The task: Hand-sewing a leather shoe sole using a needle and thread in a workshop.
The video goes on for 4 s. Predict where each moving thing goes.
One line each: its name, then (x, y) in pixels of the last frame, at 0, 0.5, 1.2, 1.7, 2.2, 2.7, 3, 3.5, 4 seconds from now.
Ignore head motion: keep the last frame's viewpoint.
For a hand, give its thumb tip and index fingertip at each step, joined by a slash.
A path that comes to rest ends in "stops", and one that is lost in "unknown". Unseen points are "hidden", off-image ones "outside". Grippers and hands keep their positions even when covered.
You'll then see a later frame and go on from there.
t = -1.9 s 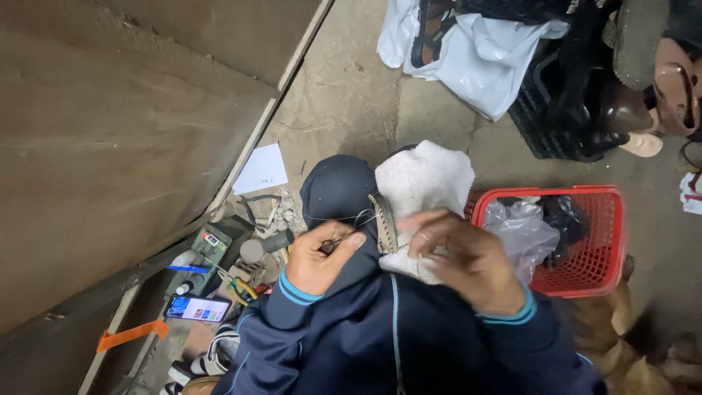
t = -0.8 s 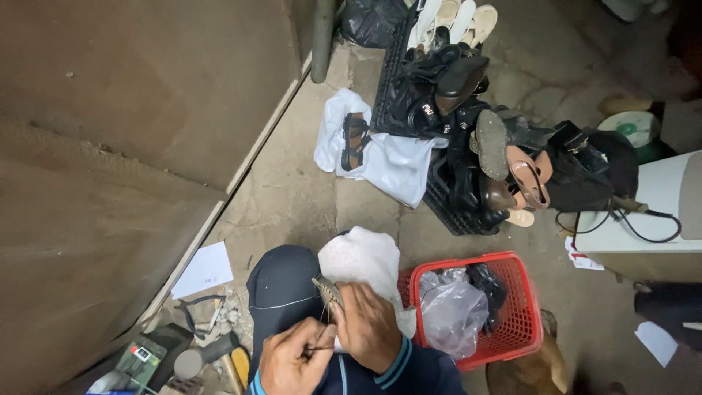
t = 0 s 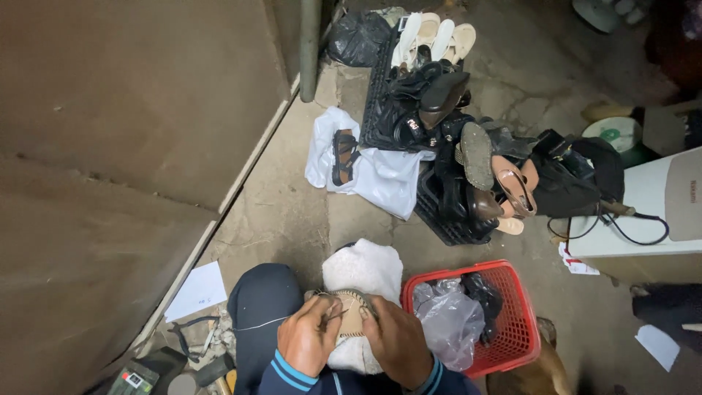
beige leather sandal: (348, 313) (336, 318) (325, 322) (331, 322) (320, 327) (322, 326) (325, 324) (326, 323) (333, 324)
sewing awl needle: (333, 316) (321, 321) (303, 328) (317, 326) (303, 332) (309, 331) (312, 330) (315, 331) (317, 333)
white thread: (320, 298) (274, 332) (313, 320) (354, 328) (261, 328) stops
left hand: (338, 314)/(337, 303) (184, 361)/(217, 358) (304, 338)/(314, 322) (319, 336)/(326, 314) (301, 348)/(310, 325) (309, 351)/(315, 323) (313, 347)/(316, 316) (315, 349)/(321, 316) (317, 349)/(330, 320)
right hand: (368, 318)/(368, 299) (357, 315)/(359, 301) (336, 326)/(343, 312) (390, 292)/(366, 295) (393, 278)/(401, 258) (355, 307)/(359, 332) (372, 301)/(375, 307) (333, 348)/(340, 297) (338, 344)/(375, 340)

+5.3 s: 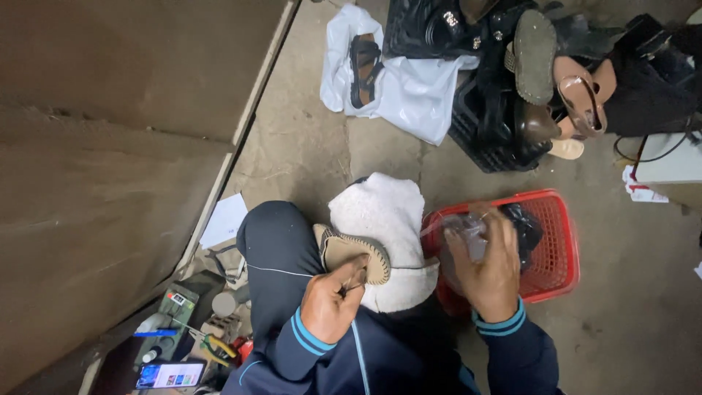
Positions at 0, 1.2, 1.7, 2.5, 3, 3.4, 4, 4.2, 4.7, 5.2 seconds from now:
beige leather sandal: (353, 255) (357, 252) (369, 244) (371, 240) (372, 241) (370, 241) (346, 245) (348, 242) (349, 244) (323, 256)
sewing awl needle: (353, 279) (361, 279) (360, 266) (387, 233) (389, 232) (386, 232) (332, 240) (340, 231) (339, 232) (313, 245)
left hand: (358, 281)/(367, 259) (367, 286)/(376, 258) (367, 270)/(375, 251) (375, 261)/(382, 236) (377, 258)/(383, 233) (372, 260)/(380, 235) (319, 260)/(336, 237) (328, 249)/(343, 229) (333, 240)/(352, 229) (306, 252)/(314, 253)
right hand: (451, 234)/(472, 211) (387, 287)/(400, 247) (404, 267)/(410, 244) (404, 240)/(399, 250) (404, 241)/(397, 248) (398, 246)/(399, 247) (348, 243)/(362, 248) (351, 239)/(365, 245) (349, 245)/(363, 241) (366, 228)/(366, 218)

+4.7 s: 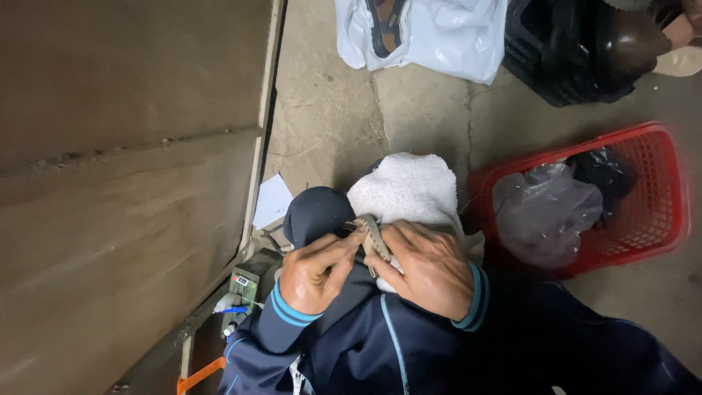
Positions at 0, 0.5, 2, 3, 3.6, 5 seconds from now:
beige leather sandal: (375, 241) (348, 257) (348, 257) (348, 257) (343, 250) (371, 240)
sewing awl needle: (358, 237) (334, 249) (321, 247) (312, 262) (313, 257) (311, 275)
white thread: (314, 267) (314, 267) (405, 201) (327, 254) (327, 237) (351, 242)
left hand: (351, 246)/(371, 233) (328, 258)/(337, 256) (322, 245)/(328, 241) (296, 256)/(321, 275) (333, 245)/(333, 239) (334, 275)/(337, 271)
right hand: (370, 250)/(387, 241) (387, 231)/(385, 220) (351, 249)/(316, 231) (368, 274)/(358, 280) (341, 267)/(342, 225) (391, 251)/(399, 243)

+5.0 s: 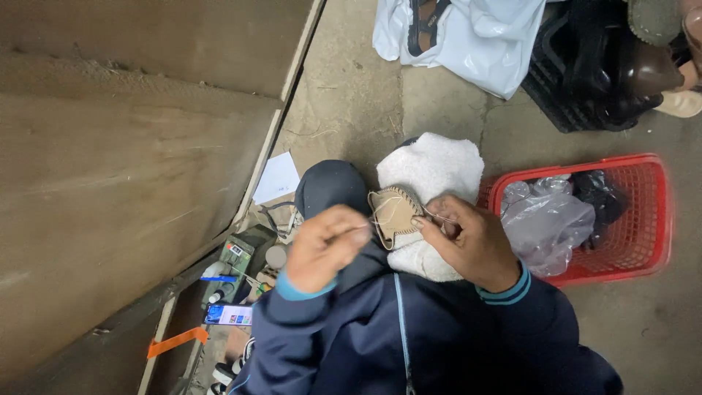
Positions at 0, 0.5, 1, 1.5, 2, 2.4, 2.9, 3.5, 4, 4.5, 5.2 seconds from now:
beige leather sandal: (395, 215) (386, 219) (386, 219) (390, 218) (390, 219) (393, 215) (423, 214) (436, 207) (438, 207) (427, 206) (390, 209)
sewing awl needle: (342, 233) (228, 240) (359, 220) (363, 225) (363, 230) (372, 227) (361, 195) (446, 193) (450, 191) (434, 190) (376, 192)
white thread: (380, 211) (310, 218) (313, 216) (396, 195) (378, 190) (378, 190) (378, 190) (378, 190) (378, 190) (378, 190) hidden
left hand: (365, 235)/(369, 232) (250, 234)/(246, 237) (373, 225)/(373, 212) (378, 219)/(385, 209) (375, 223)/(385, 215) (381, 221)/(390, 212) (357, 215)/(360, 193) (429, 218)/(441, 202) (432, 216)/(444, 201) (413, 217)/(426, 202) (360, 209)/(382, 196)
right hand: (420, 223)/(428, 217) (427, 213)/(437, 216) (405, 211)/(393, 190) (428, 186)/(429, 185) (401, 248)/(412, 218) (395, 240)/(422, 241) (459, 200)/(460, 213) (453, 201)/(461, 214) (453, 200)/(462, 212) (442, 203)/(453, 207) (390, 202)/(410, 205)

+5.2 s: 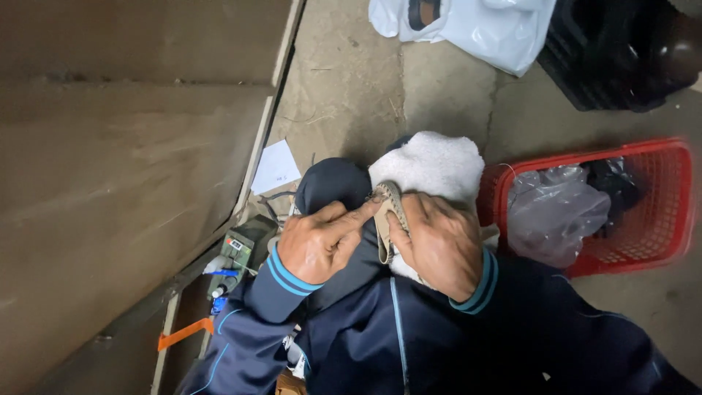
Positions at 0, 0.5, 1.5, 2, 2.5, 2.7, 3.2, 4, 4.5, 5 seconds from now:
beige leather sandal: (387, 217) (387, 222) (371, 233) (371, 233) (371, 233) (371, 233) (368, 232) (374, 226) (380, 225) (380, 224)
sewing awl needle: (371, 203) (373, 203) (362, 207) (353, 208) (310, 223) (327, 226) (325, 221) (348, 242) (354, 214) (360, 202)
white thread: hidden hidden (384, 219) (378, 221) (335, 223) (335, 229) (329, 226) (377, 228) (357, 220) (361, 207)
left hand: (354, 223)/(377, 207) (367, 216)/(386, 203) (359, 207)/(361, 217) (353, 209)/(354, 214) (320, 222)/(300, 242) (321, 211)/(335, 238) (346, 214)/(328, 197) (366, 233)/(359, 239) (348, 217)/(359, 211) (364, 205)/(362, 204)
right hand: (387, 212)/(409, 213) (379, 219)/(407, 214) (408, 209)/(392, 201) (401, 213)/(385, 181) (393, 209)/(390, 208) (400, 229)/(382, 229) (357, 247)/(358, 197) (374, 230)/(395, 218) (380, 226)/(405, 217) (381, 227)/(404, 217)

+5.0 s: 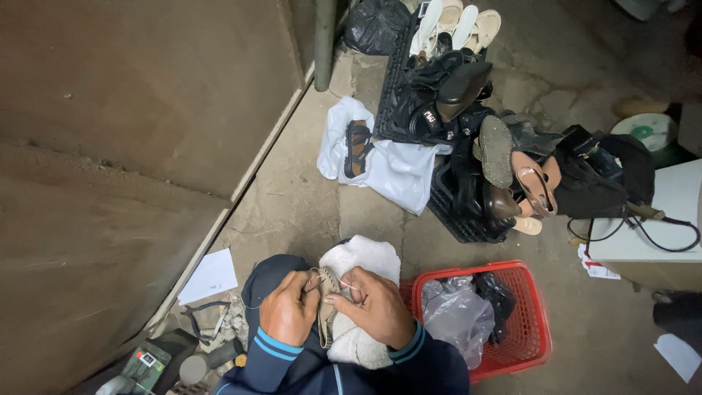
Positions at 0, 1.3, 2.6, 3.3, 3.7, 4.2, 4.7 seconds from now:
beige leather sandal: (327, 304) (328, 305) (337, 296) (346, 307) (363, 285) (365, 305) (368, 295)
sewing awl needle: (309, 287) (295, 307) (322, 322) (322, 317) (347, 308) (267, 297) (357, 287)
white thread: (318, 276) (312, 285) (278, 303) (330, 296) (288, 310) (315, 291) (295, 291)
left hand: (312, 289)/(310, 290) (311, 306)/(304, 267) (324, 318)/(337, 294) (334, 308)/(345, 298) (356, 312)/(365, 281) (271, 304)/(275, 281) (358, 303)/(360, 275)
right hand: (330, 301)/(348, 293) (332, 299)/(346, 294) (346, 312)/(351, 285) (361, 311)/(386, 319) (374, 290)/(381, 272) (403, 272)/(392, 263) (386, 280)/(381, 267)

